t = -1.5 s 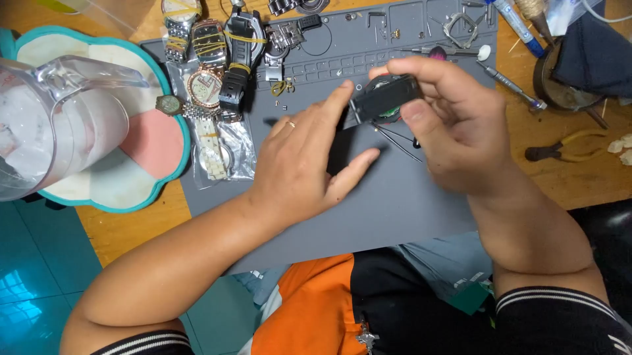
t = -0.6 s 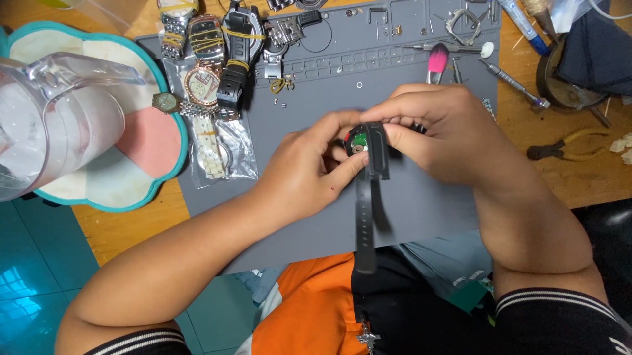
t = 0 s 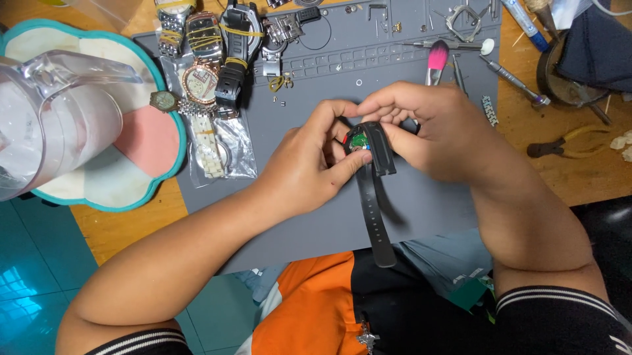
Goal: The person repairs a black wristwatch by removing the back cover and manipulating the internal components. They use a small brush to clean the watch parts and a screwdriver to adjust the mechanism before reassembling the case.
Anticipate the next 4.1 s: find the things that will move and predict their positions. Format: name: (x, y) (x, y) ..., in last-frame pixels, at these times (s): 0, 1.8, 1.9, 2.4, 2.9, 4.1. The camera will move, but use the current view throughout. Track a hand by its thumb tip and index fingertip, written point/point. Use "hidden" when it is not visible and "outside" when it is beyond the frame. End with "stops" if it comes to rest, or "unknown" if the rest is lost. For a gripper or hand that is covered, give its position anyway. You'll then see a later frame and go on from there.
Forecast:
small beige chunk: hidden (587, 165) (495, 268) hidden hidden hidden
left hand: (366, 158)/(359, 117) (372, 152)/(378, 127) (368, 154)/(376, 129) (358, 144)/(366, 125) (365, 147)/(367, 127) (366, 149)/(370, 128)
right hand: (387, 124)/(362, 114) (553, 198)/(550, 179) (516, 258)/(498, 248) (458, 347)/(406, 334) (405, 19)/(405, 3) (382, 27)/(390, 10)

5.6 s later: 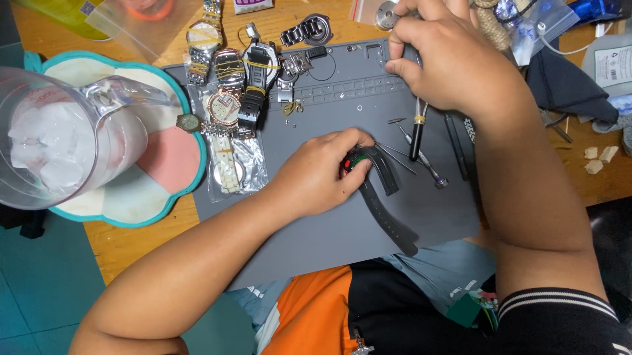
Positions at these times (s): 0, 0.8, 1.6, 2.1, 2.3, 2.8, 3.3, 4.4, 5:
black wristwatch: (357, 161) (356, 159) (355, 161) (354, 161) (351, 157) (353, 160) (352, 160) (338, 165) (349, 173)
small metal buckle tongue: hidden hidden hidden hidden hidden hidden hidden (385, 111) (392, 130)
left hand: (367, 165)/(367, 149) (366, 164)/(367, 148) (366, 166)/(368, 148) (363, 165)/(371, 147) (350, 161)/(379, 139) (351, 164)/(379, 147) (353, 163)/(378, 146) (352, 161)/(339, 167) (360, 141)/(371, 144)
right hand: (392, 66)/(404, 63) (390, 69)/(399, 70) (389, 62)/(395, 57) (379, 60)/(384, 58) (379, 60)/(381, 63) (383, 58)/(384, 68) (377, 62)/(385, 62) (389, 112)/(396, 107) (404, 121)/(398, 127)

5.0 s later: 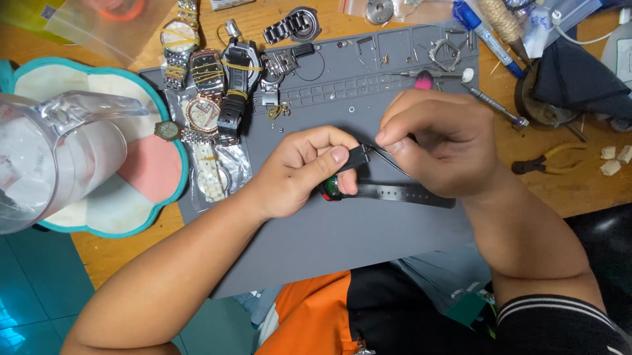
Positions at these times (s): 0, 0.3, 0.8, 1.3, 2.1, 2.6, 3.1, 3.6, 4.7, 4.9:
black wristwatch: (333, 187) (331, 192) (322, 188) (328, 177) (331, 177) (330, 182) (325, 184) (321, 184) (318, 196) (314, 196)
small metal buckle tongue: (377, 144) (366, 149) (355, 142) (364, 163) (366, 168) (365, 176) (360, 184) (358, 185) (352, 155) (343, 143)
thin metal spring bar: (360, 59) (360, 59) (360, 59) (360, 59) (360, 59) (360, 59) (360, 59) hidden hidden (368, 134)
left hand: (344, 154)/(358, 155) (345, 156)/(348, 164) (337, 146)/(340, 151) (353, 162)/(354, 169) (365, 176)/(359, 182) (359, 180)/(345, 189) (355, 185)/(343, 193) (352, 184)/(341, 193) (342, 157)/(336, 171) (334, 142)/(333, 161)
right hand: (390, 134)/(384, 141) (378, 143)/(375, 146) (369, 139)/(368, 143) (371, 170)/(380, 148) (376, 175)/(369, 152) (396, 101)/(391, 80) (377, 50)/(374, 50) (370, 58)/(365, 60) (383, 65)/(394, 66) (381, 130)/(394, 131)

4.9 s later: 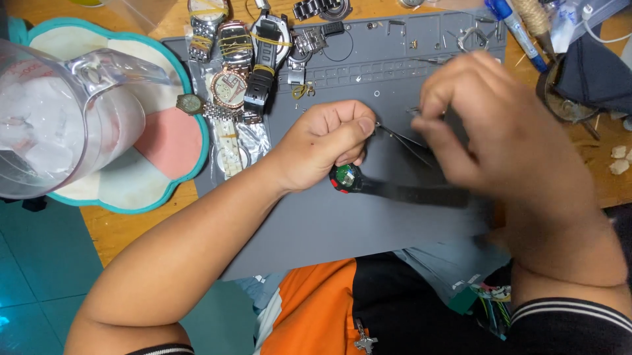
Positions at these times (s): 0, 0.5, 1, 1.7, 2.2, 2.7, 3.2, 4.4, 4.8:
black wristwatch: (345, 177) (343, 172) (344, 173) (346, 172) (350, 172) (353, 172) (358, 175) (349, 180) (359, 177)
black strap keeper loop: (333, 29) (333, 29) (333, 29) (333, 29) (333, 29) (333, 29) (333, 29) (352, 19) (433, 94)
small metal buckle tongue: (378, 124) (375, 117) (376, 118) hidden hidden (391, 134) (394, 148) (386, 148) (388, 147)
thin metal spring bar: (413, 112) (382, 137) (377, 133) (376, 128) (382, 131) (387, 140) (391, 148) hidden hidden
left hand: (369, 123)/(366, 142) (365, 111)/(366, 132) (368, 114)/(367, 133) (369, 118)/(369, 133) (374, 122)/(375, 137) (383, 139)/(383, 149) (384, 149)/(381, 161) (376, 155)/(376, 161) (380, 147)/(373, 157)
right hand: (421, 111)/(435, 112) (388, 141)/(398, 146) (382, 136)/(392, 143) (381, 129)/(387, 140) (377, 139)/(394, 131) (382, 151)/(387, 126) (387, 159)/(390, 141) (358, 37)/(355, 5) (455, 93)/(444, 74)

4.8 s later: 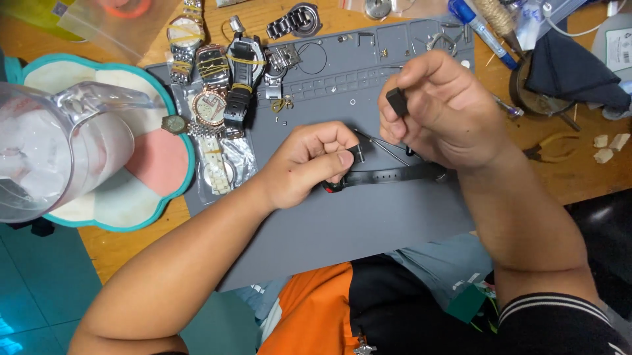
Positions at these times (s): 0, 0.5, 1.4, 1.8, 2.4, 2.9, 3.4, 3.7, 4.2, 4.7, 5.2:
black strap keeper loop: (397, 102) (408, 124) (376, 136) (373, 139) (367, 145) (366, 144) (362, 137) (362, 133) (360, 133) (357, 136) (354, 135)
small metal buckle tongue: (360, 153) (361, 148) (361, 140) (362, 142) hidden hidden hidden hidden hidden hidden hidden
left hand: (352, 154)/(347, 164) (349, 143)/(359, 150) (352, 143)/(364, 145) (356, 148)/(363, 154) (355, 153)/(363, 160) (352, 147)/(365, 157) (352, 143)/(363, 136) (354, 145)/(351, 127) (348, 138)/(355, 134) (348, 143)/(351, 142) (350, 145)/(346, 132)
right hand: (413, 101)/(402, 83) (387, 116)/(377, 109) (377, 135)/(364, 122) (370, 148)/(374, 135) (367, 152)/(370, 144) (365, 147)/(369, 145) (365, 143)/(367, 140) (367, 137)/(368, 137) (365, 137)/(368, 136) (361, 139)/(362, 144) (360, 140)/(361, 148)

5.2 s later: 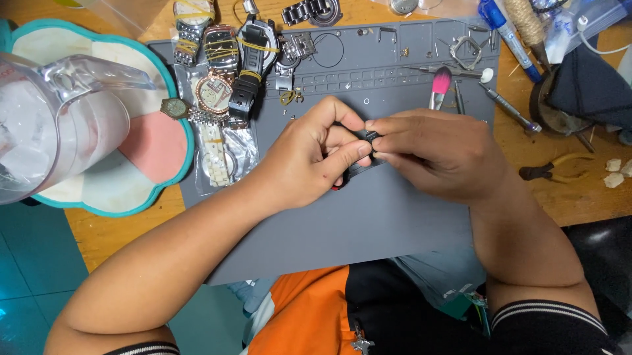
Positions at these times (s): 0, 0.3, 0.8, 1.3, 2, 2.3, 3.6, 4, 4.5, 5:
black wristwatch: (340, 180) (342, 181) (354, 169) (354, 170) (351, 165) (352, 165) (345, 184) (336, 188) stops
metal watch buckle frame: (387, 33) (387, 33) (387, 33) (387, 33) (387, 33) (387, 33) (387, 33) (387, 33) (383, 38) (379, 43)
left hand: (365, 147)/(362, 133) (366, 151)/(364, 133) (366, 143)/(374, 158) (362, 145)/(362, 165) (371, 147)/(372, 154) (367, 150)/(356, 163) (373, 160)/(384, 161) (364, 154)/(369, 157) (358, 158)/(364, 159) (360, 157)/(362, 160)
right hand: (377, 144)/(378, 152) (379, 146)/(379, 159) (387, 147)/(385, 153) (378, 156)/(376, 156) (374, 153)/(374, 128) (371, 157)/(384, 133) (366, 158)/(379, 142) (393, 153)/(396, 108) unknown

